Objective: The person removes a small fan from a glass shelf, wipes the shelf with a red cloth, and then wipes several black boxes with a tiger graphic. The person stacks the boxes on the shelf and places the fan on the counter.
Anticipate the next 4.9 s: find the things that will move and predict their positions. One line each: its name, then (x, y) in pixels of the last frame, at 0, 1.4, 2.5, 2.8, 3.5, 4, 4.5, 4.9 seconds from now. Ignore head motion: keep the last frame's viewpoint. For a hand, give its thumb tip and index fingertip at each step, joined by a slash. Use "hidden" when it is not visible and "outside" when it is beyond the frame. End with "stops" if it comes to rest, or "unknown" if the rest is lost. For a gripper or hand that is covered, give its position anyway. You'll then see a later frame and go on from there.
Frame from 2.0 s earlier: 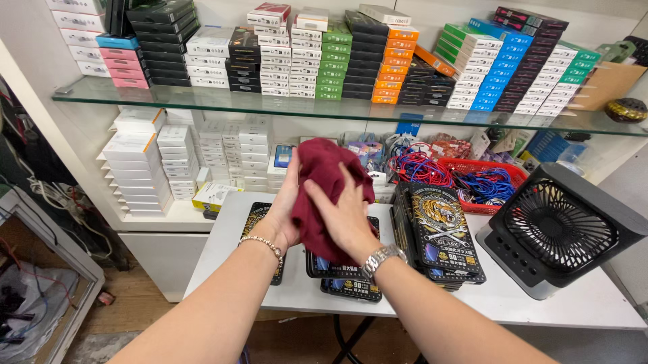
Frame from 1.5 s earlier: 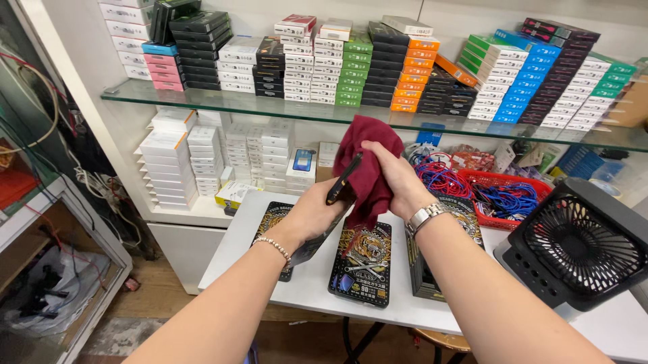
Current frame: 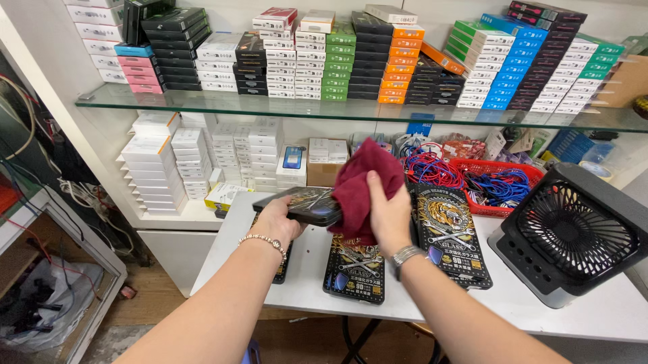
dark red cloth: (362, 187) (345, 219) (308, 214) (347, 171) (340, 189) (291, 218) (293, 212) (267, 228)
black tiger-graphic box: (304, 205) (355, 258) stops
black tiger-graphic box: (271, 243) (267, 228) (287, 165) (310, 218) (311, 206) (237, 217) (229, 205) (315, 222)
left hand: (287, 196)/(297, 194) (294, 236)/(255, 215) (275, 159)/(322, 174) (317, 183)/(337, 202) (296, 176)/(314, 187) (246, 204)/(257, 201) (225, 201)/(231, 199) (312, 233)/(311, 219)
right hand: (370, 173)/(375, 172) (343, 191)/(347, 186) (297, 203)/(312, 190) (345, 171)/(358, 151) (337, 173)/(332, 175) (289, 200)/(294, 190) (289, 181)/(285, 196) (346, 235)/(353, 221)

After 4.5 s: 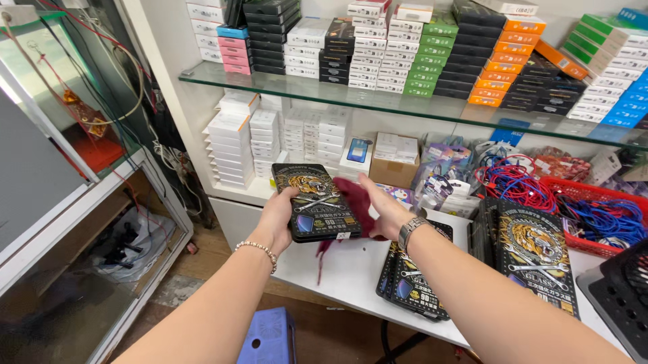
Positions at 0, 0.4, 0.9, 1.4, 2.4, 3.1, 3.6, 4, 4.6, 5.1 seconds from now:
dark red cloth: (352, 207) (325, 220) (325, 220) (325, 220) (323, 223) (317, 164) (307, 137) (279, 89) outside outside
black tiger-graphic box: (315, 200) (396, 224) (424, 243) (432, 244) (365, 220) (365, 220) hidden hidden hidden hidden
left hand: (294, 188)/(298, 187) (372, 233)/(371, 218) (390, 250)/(387, 247) (404, 246)/(408, 255) (303, 214)/(299, 217) (298, 141)/(305, 148) (275, 116)/(296, 115) (256, 72)/(260, 81) outside outside
right hand: (360, 177)/(351, 192) (410, 243)/(419, 229) (436, 268)/(449, 259) (422, 259)/(433, 267) (322, 222)/(317, 221) (304, 124)/(324, 122) (286, 109)/(298, 110) (273, 73)/(273, 62) outside outside

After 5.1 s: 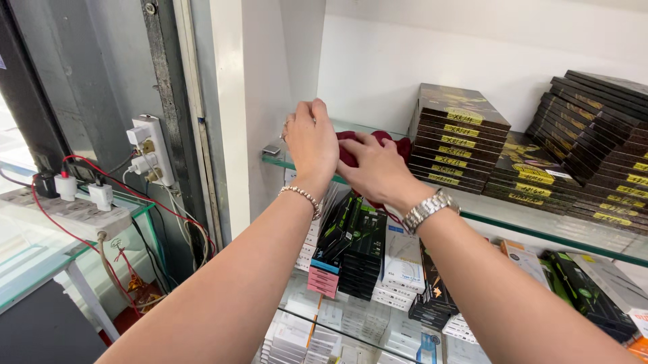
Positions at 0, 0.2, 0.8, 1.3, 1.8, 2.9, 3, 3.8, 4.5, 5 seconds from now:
dark red cloth: (367, 150) (368, 144) (340, 144) (326, 140) (336, 151) (355, 167) (354, 170) (337, 173) (319, 174) (319, 176)
left hand: (316, 101)/(318, 108) (319, 103)/(329, 116) (302, 114)/(312, 128) (302, 118)/(304, 134) (304, 115)/(306, 124) (309, 103)/(333, 131) (305, 108)/(328, 135) (255, 137)/(278, 145) (256, 136)/(257, 126) (248, 133)/(249, 121)
right hand: (334, 162)/(335, 139) (339, 151)/(340, 140) (331, 139)/(338, 131) (309, 129)/(318, 126) (323, 136)/(337, 131) (328, 160)/(343, 159) (330, 170)/(345, 165) (280, 163)/(287, 153) (280, 158)/(287, 147) (278, 178)/(278, 164)

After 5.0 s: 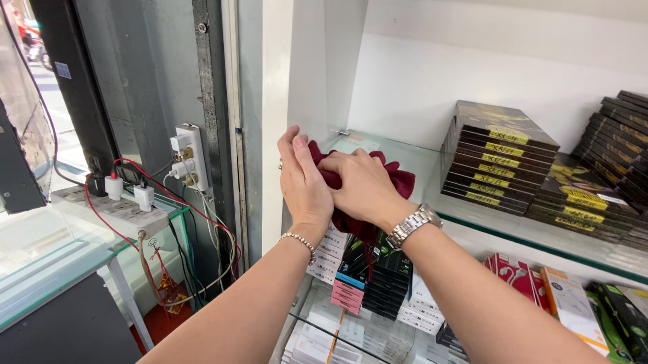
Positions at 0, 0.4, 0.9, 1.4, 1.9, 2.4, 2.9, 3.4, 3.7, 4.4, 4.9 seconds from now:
dark red cloth: (362, 187) (360, 177) (380, 145) (383, 167) (406, 191) (463, 231) (498, 238) (548, 237) outside outside (450, 218)
left hand: (298, 141)/(297, 129) (315, 130)/(313, 117) (349, 110)/(341, 110) (356, 118)/(353, 123) (366, 113)/(382, 125) (399, 122)/(409, 137) (447, 147)/(445, 149) (521, 189)/(520, 193) (508, 180)/(508, 184) (508, 188)/(512, 204) (418, 151)/(427, 161)
right hand: (322, 187)/(322, 173) (328, 164)/(328, 153) (374, 136)/(383, 135) (372, 158)/(385, 154) (376, 176)/(379, 169) (456, 210)/(454, 207) (463, 230)/(474, 207) (532, 235)/(543, 221) (646, 265)/outside outside (432, 213)/(446, 202)

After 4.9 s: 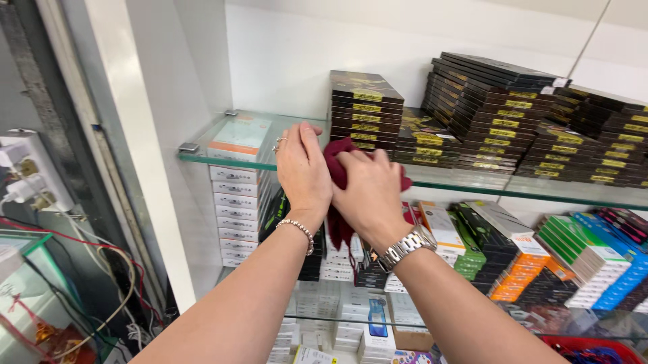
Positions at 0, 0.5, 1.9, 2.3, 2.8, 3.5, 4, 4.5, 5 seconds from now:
dark red cloth: (344, 180) (263, 143) (343, 268) (345, 292) (378, 362) outside outside outside outside
left hand: (305, 125)/(316, 133) (186, 136)/(206, 141) (348, 236)/(329, 222) (328, 254)/(329, 260) (372, 342)/(358, 339) outside outside outside outside
right hand: (329, 179)/(340, 167) (240, 125)/(257, 119) (359, 221)/(343, 227) (341, 256)/(333, 256) (385, 346)/(379, 330) outside outside outside outside

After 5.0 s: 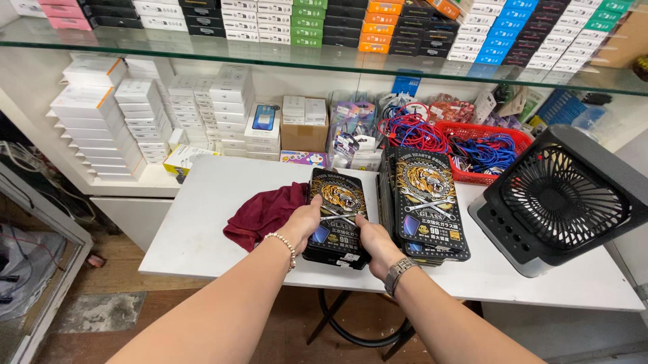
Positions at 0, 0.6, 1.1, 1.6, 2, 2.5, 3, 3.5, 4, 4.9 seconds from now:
black tiger-graphic box: (335, 213) (269, 163) (63, 139) outside outside outside outside outside outside outside
black tiger-graphic box: (334, 257) (278, 219) (107, 204) (0, 165) (11, 128) (21, 102) outside outside outside outside
left hand: (317, 197)/(313, 215) (242, 147)/(270, 168) (34, 133)/(78, 150) outside outside outside outside outside outside outside
right hand: (358, 216)/(349, 228) (295, 154)/(277, 169) (84, 117)/(86, 148) outside outside outside outside outside outside outside

